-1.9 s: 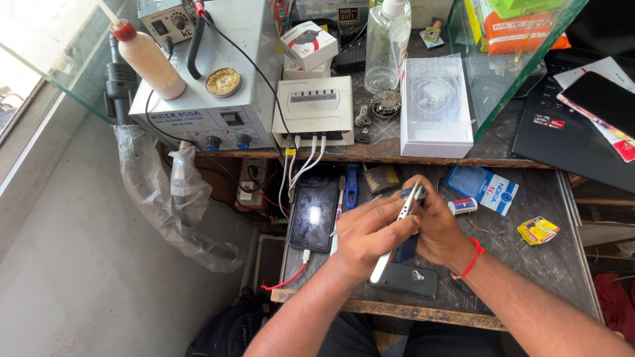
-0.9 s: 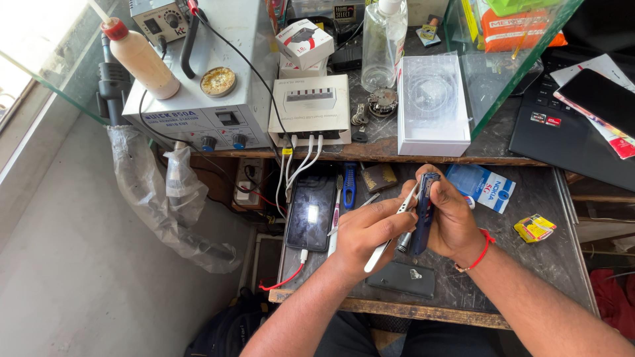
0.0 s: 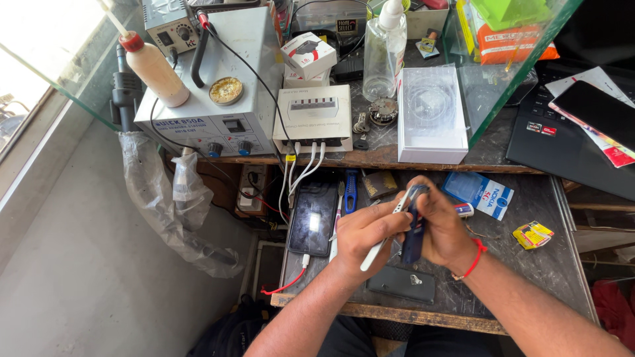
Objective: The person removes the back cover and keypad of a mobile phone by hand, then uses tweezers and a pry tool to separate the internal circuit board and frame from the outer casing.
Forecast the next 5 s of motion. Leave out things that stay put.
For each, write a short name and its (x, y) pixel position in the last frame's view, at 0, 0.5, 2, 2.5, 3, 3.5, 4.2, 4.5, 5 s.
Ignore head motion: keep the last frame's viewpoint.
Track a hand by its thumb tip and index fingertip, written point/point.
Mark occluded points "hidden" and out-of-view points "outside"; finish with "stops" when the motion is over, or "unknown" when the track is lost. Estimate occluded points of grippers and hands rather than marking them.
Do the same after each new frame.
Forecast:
silver perforated tweezers: (388, 229) (380, 227) (380, 220) (380, 222) (379, 223) (378, 222) (382, 222) (378, 218) (380, 204)
left hand: (402, 221)/(407, 215) (405, 219)/(402, 215) (398, 213)/(400, 210) (400, 214)/(403, 210) (396, 214)/(402, 209) (397, 214)/(400, 211) (395, 215)/(402, 209) (400, 212)/(400, 203) (393, 209)/(390, 182)

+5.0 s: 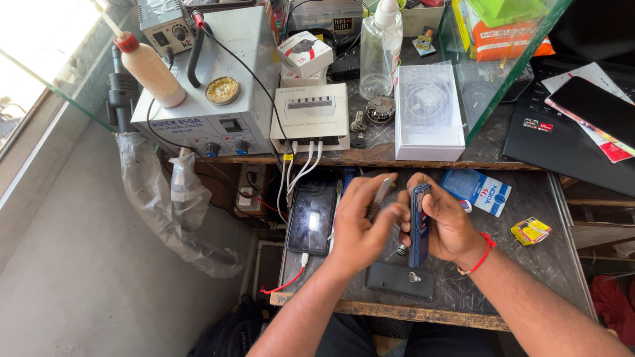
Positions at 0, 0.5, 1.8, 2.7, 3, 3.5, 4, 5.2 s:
dark blue keypad phone: (419, 226) (412, 238) (412, 236) (413, 204) (414, 191) (414, 195) (406, 218) (436, 193)
silver perforated tweezers: (378, 202) (377, 206) (380, 208) (350, 200) (340, 209) (359, 193) (352, 201) (395, 249)
left hand: (391, 208)/(388, 181) (397, 209)/(405, 203) (397, 209)/(406, 202) (363, 190)/(380, 196) (346, 201)/(367, 181) (390, 201)/(368, 159) (388, 216)/(377, 177) (418, 237)/(419, 220)
right hand: (432, 196)/(412, 192) (416, 206)/(403, 208) (422, 203)/(402, 207) (412, 211)/(415, 201) (413, 208)/(420, 203) (428, 215)/(434, 209) (443, 213)/(409, 199) (432, 187)/(425, 166)

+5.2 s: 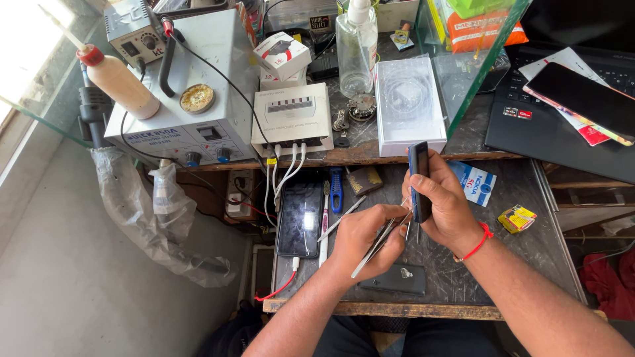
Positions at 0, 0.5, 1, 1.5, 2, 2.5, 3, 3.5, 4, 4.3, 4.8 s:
dark blue keypad phone: (419, 182) (420, 182) (426, 181) (425, 182) (426, 179) (431, 177) (434, 176) (444, 174) (436, 174) stops
silver perforated tweezers: (381, 242) (380, 239) (376, 238) (376, 236) (373, 232) (372, 234) (376, 236) (374, 238) (382, 246) stops
left hand: (403, 229)/(403, 212) (397, 225)/(400, 219) (397, 220)/(399, 217) (395, 216)/(397, 217) (391, 213)/(396, 218) (391, 216)/(398, 220) (397, 220)/(400, 220) (392, 220)/(395, 221) (401, 230)/(405, 224) stops
right hand: (414, 177)/(407, 156) (412, 179)/(414, 153) (418, 177)/(421, 151) (416, 179)/(422, 149) (416, 177)/(425, 146) (422, 174)/(430, 145) (425, 174)/(431, 146) (436, 170)/(444, 143) (428, 171)/(436, 145) stops

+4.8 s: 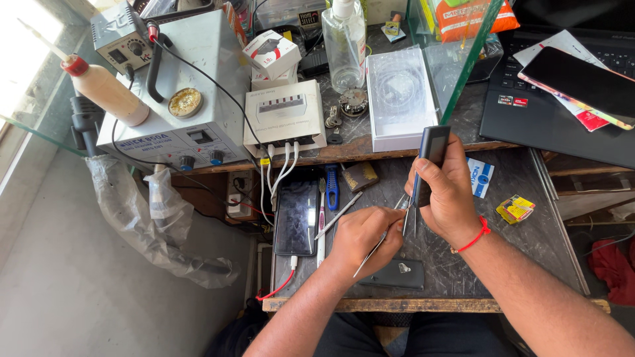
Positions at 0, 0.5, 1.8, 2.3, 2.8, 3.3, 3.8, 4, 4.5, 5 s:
dark blue keypad phone: (430, 167) (426, 168) (430, 163) (428, 164) (426, 164) (427, 165) (423, 167) (415, 172) (408, 177) (406, 175)
silver perforated tweezers: (381, 242) (381, 243) (385, 241) (387, 241) (390, 241) (386, 243) (375, 220) (373, 215) (372, 219) (363, 214)
left hand: (399, 225)/(400, 216) (397, 223)/(399, 211) (405, 224)/(403, 214) (405, 222)/(403, 213) (406, 221)/(405, 210) (405, 220)/(402, 211) (399, 214)/(397, 193) (412, 221)/(392, 195) (389, 205)/(388, 205) (382, 199)/(379, 200)
right hand: (419, 161)/(427, 137) (414, 162)/(423, 137) (423, 155)/(429, 137) (419, 156)/(427, 141) (418, 157)/(424, 140) (419, 157)/(426, 142) (417, 159)/(423, 140) (407, 168)/(417, 144) (397, 175)/(408, 143) (393, 177)/(405, 142)

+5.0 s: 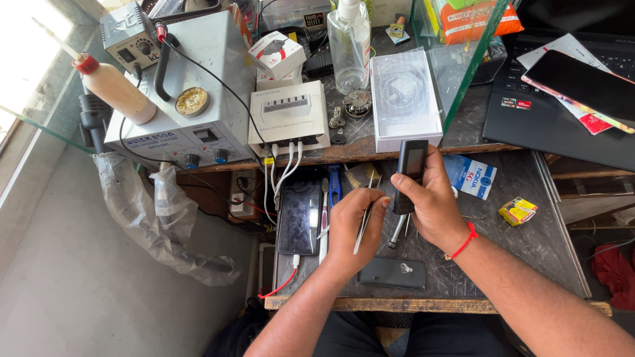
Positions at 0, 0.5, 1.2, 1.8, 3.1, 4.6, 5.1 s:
dark blue keypad phone: (409, 177) (410, 174) (412, 173) (424, 170) (428, 168) (450, 175) (455, 174)
silver perforated tweezers: (365, 214) (358, 214) (331, 213) (365, 217) (376, 230) (393, 234) (401, 237)
left hand: (385, 199)/(382, 201) (378, 199)/(377, 200) (347, 199)/(351, 199) (394, 210)/(388, 202) (397, 225)/(400, 218) (415, 230)/(417, 227) (423, 232)/(424, 224)
right hand: (396, 178)/(407, 144) (398, 174)/(408, 144) (406, 167)/(409, 142) (423, 160)/(420, 144) (429, 160)/(419, 144) (469, 158)/(434, 152) (478, 155)/(439, 152)

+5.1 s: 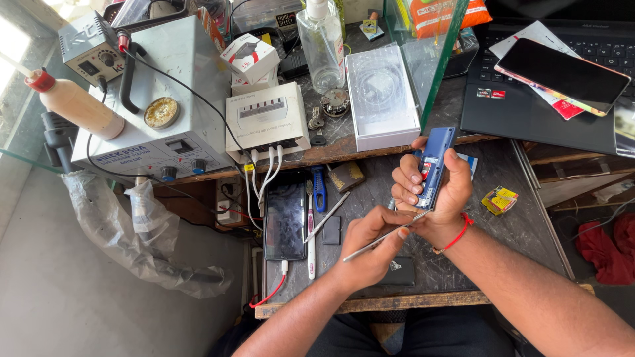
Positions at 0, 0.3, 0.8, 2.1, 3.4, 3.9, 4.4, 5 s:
dark blue keypad phone: (435, 169) (436, 168) (435, 164) (404, 171) (427, 161) (449, 154) (461, 151) (441, 154)
silver perforated tweezers: (385, 236) (402, 252) (389, 250) (355, 219) (349, 221) (356, 220) (366, 219) (382, 226)
left hand: (406, 229)/(407, 222) (420, 240)/(417, 229) (410, 237)/(410, 222) (378, 206)/(368, 208) (369, 201)/(364, 205) (377, 205)/(371, 204) (357, 217)/(367, 207) (368, 220)/(371, 194)
right hand: (455, 149)/(417, 147) (456, 149)/(419, 148) (449, 148)/(430, 142) (411, 170)/(410, 154) (445, 144)/(415, 136) (470, 137)/(434, 125) (481, 134)/(448, 121) (456, 139)/(426, 128)

